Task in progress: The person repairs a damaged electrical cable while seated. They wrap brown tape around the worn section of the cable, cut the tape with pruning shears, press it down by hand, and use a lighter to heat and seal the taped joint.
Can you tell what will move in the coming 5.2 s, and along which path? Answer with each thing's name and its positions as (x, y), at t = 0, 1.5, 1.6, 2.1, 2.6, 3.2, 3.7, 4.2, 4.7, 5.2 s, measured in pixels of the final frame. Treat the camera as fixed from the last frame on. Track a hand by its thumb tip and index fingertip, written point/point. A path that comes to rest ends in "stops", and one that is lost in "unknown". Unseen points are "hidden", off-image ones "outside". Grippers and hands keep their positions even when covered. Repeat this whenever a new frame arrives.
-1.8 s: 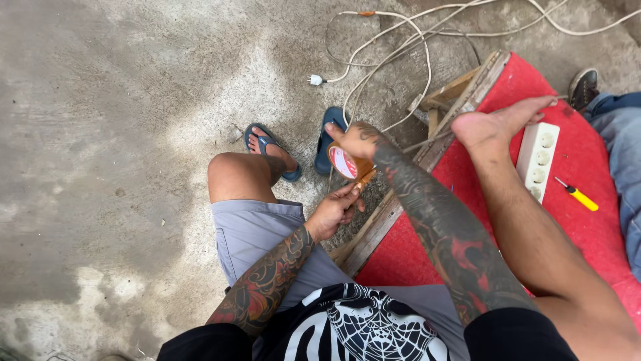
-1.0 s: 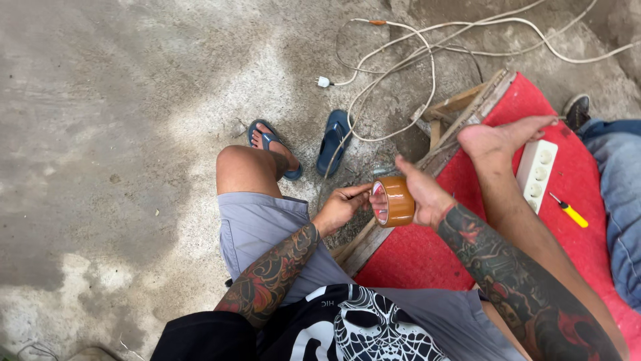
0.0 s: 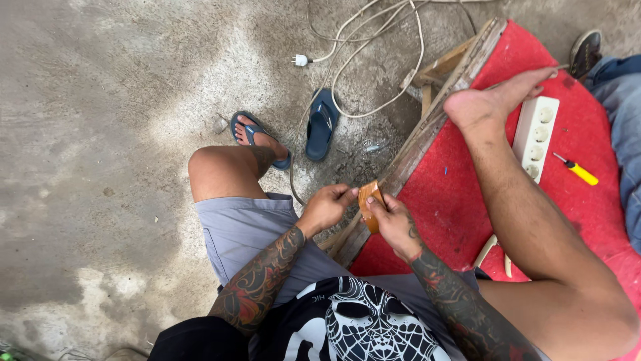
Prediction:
roll of brown tape: (372, 206) (328, 149) (326, 155) (355, 197) (357, 200) (351, 195) (323, 153) (327, 149) (315, 156) (364, 193)
white electrical cable with taped joint: (367, 188) (346, 172) (348, 173) (328, 181) (357, 176) (351, 177) (343, 165) (345, 163) (347, 150) (335, 182)
left hand: (355, 191)/(351, 202) (333, 159)/(344, 173) (331, 166)/(337, 172) (342, 181)/(348, 165) (341, 178)/(335, 187) (335, 177)/(335, 196) (327, 165)/(329, 186) (330, 143)/(350, 169) (344, 173)/(328, 147) (338, 195)/(331, 157)
right hand: (371, 199)/(364, 201) (350, 174)/(352, 165) (361, 166)/(364, 159) (339, 161)/(344, 180) (354, 180)/(350, 193) (352, 193)/(345, 190) (333, 173)/(338, 158) (344, 167)/(342, 156) (333, 128)/(344, 148) (352, 165)/(352, 174)

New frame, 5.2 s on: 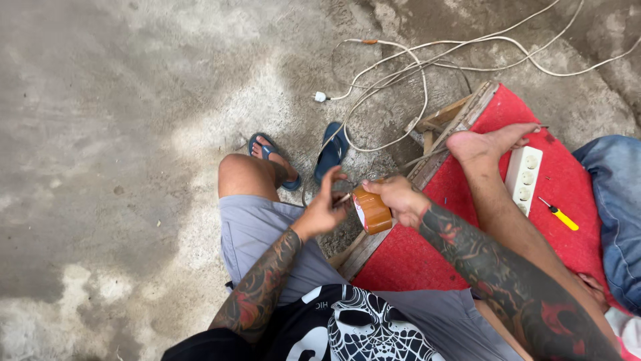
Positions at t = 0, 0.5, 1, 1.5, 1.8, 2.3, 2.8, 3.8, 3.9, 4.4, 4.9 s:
roll of brown tape: (372, 211) (367, 218) (369, 227) (367, 216) (356, 201) (348, 171) (345, 168) (321, 168) (327, 170) (369, 201) (369, 216)
white electrical cable with taped joint: (347, 198) (375, 192) (376, 200) (375, 199) (368, 200) (361, 190) (361, 184) (355, 172) (359, 171) (353, 177) (359, 194)
left hand: (349, 208)/(347, 172) (349, 201)/(351, 197) (359, 206)/(343, 213) (356, 196)/(341, 221) (346, 196)/(338, 223) (341, 194)/(334, 218) (350, 164)/(360, 178) (342, 172)/(325, 156) (351, 182)/(321, 157) (351, 199)/(347, 164) (349, 189)/(347, 199)
right hand: (364, 183)/(362, 193) (371, 193)/(359, 207) (374, 208)/(365, 217) (368, 214)/(361, 211) (356, 212)/(352, 203) (346, 190)/(348, 174) (346, 186)/(350, 172) (365, 172)/(369, 165) (368, 164)/(370, 169) (357, 170)/(360, 184) (364, 195)/(354, 203)

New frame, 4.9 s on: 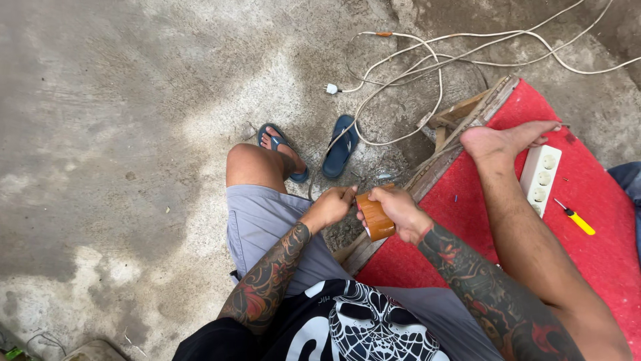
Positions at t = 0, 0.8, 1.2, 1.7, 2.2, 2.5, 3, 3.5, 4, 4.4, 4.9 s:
roll of brown tape: (376, 216) (376, 227) (378, 229) (361, 219) (347, 191) (348, 187) (342, 176) (338, 200) (334, 199) (340, 207) (357, 213)
white electrical cable with taped joint: (367, 193) (384, 201) (385, 207) (369, 204) (358, 192) (355, 185) (343, 175) (341, 181) (340, 181) (348, 187) (367, 195)
cream-handled pruning shears: (503, 282) (503, 282) (503, 282) (503, 282) (503, 282) (503, 282) (503, 282) (503, 282) (518, 271) (517, 272) (475, 262)
left hand: (357, 187)/(355, 198) (363, 195)/(360, 194) (367, 205)/(368, 208) (362, 210)/(359, 206) (344, 193)/(341, 194) (344, 191)/(340, 186) (331, 181)/(326, 174) (336, 191)/(328, 173) (335, 200)/(329, 176) (344, 208)/(338, 184) (360, 220)/(358, 188)
right hand: (371, 194)/(361, 202) (377, 209)/(370, 220) (379, 221)/(372, 227) (362, 212)/(350, 206) (345, 201)/(344, 197) (342, 199)/(342, 200) (533, 346)/(525, 320) (484, 326)/(487, 327) (481, 264)/(506, 276) (483, 273)/(510, 275) (505, 342)/(486, 311)

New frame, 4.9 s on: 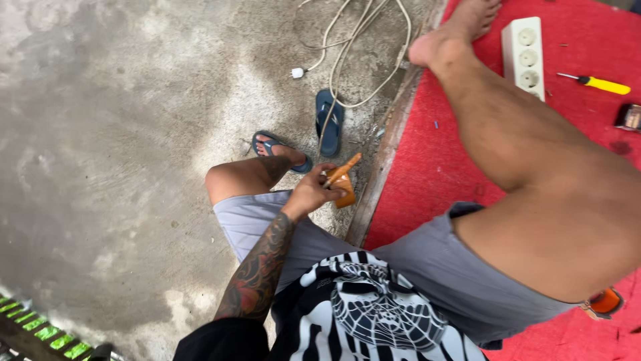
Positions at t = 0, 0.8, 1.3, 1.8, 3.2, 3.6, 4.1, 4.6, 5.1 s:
roll of brown tape: (342, 189) (348, 186) (345, 185) (345, 184) (347, 189) (357, 194) (358, 191) stops
white electrical cable with taped joint: (345, 167) (354, 172) (354, 176) (352, 174) (351, 175) (360, 179) stops
cream-handled pruning shears: (468, 190) (350, 207) (352, 203) (350, 203) (393, 186) (395, 220) (375, 210) (366, 217) (370, 211)
left hand: (345, 195)/(334, 164) (349, 203)/(344, 168) (347, 206)/(343, 171) (344, 203)/(341, 171) (346, 205)/(337, 171) (361, 210)/(346, 176) stops
right hand: (520, 266)/(497, 239) (363, 231)/(334, 228) (366, 229)/(337, 223) (362, 223)/(334, 217) (387, 215)/(411, 180) (380, 236)/(384, 219) (396, 228)/(392, 213) (381, 243)/(376, 223) (386, 240)/(381, 220)

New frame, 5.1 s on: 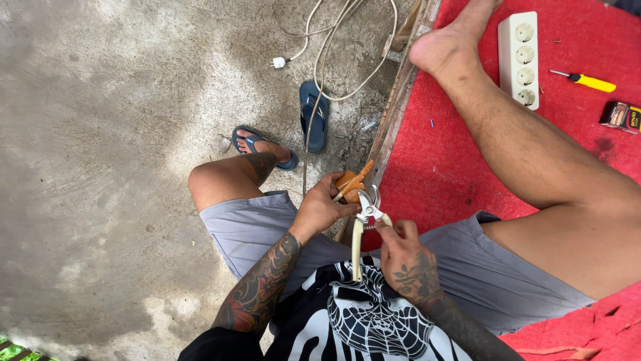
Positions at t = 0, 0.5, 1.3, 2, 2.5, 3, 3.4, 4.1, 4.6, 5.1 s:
roll of brown tape: (351, 187) (351, 188) (341, 196) (398, 192) (405, 200) stops
white electrical cable with taped joint: (359, 176) (359, 180) (339, 172) (334, 158) (328, 162) (323, 166) (319, 155) (329, 157) (328, 153) (341, 155)
cream-handled pruning shears: (369, 215) (365, 219) (421, 171) (443, 175) stops
left hand: (358, 209)/(340, 174) (357, 211)/(341, 176) (342, 210)/(341, 173) (330, 179)/(317, 159) (320, 171)/(317, 161) (324, 173)/(320, 158) (320, 167)/(313, 155) (321, 164)/(323, 161) (331, 159)/(331, 164) (334, 162)/(339, 168)
right hand: (383, 242)/(378, 222) (379, 245)/(374, 224) (426, 191)/(427, 171) (377, 175)/(387, 164) (330, 175)/(327, 151) (334, 161)/(331, 160) (327, 155)/(321, 145) (601, 254)/(614, 251) (548, 190)/(566, 180) outside

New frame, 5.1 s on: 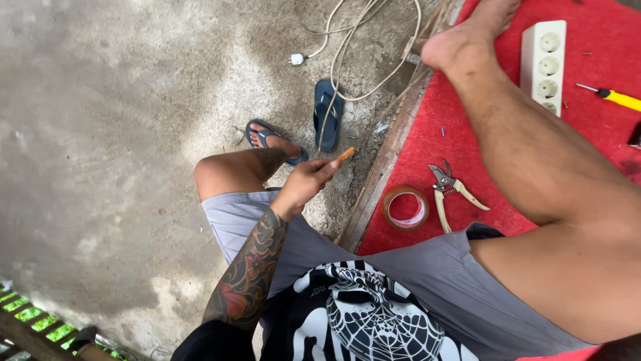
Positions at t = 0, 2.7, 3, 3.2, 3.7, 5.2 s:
white electrical cable with taped joint: (344, 156) (342, 172) (337, 168) (343, 162) (336, 158) (328, 150)
purple lighter: hidden hidden (373, 158) (399, 147) (357, 149) (346, 159)
left hand: (335, 163)/(340, 169) (330, 183)/(328, 189) (327, 180)/(325, 187) (324, 176)/(322, 185) (316, 166)/(317, 175) (308, 158)/(309, 167)

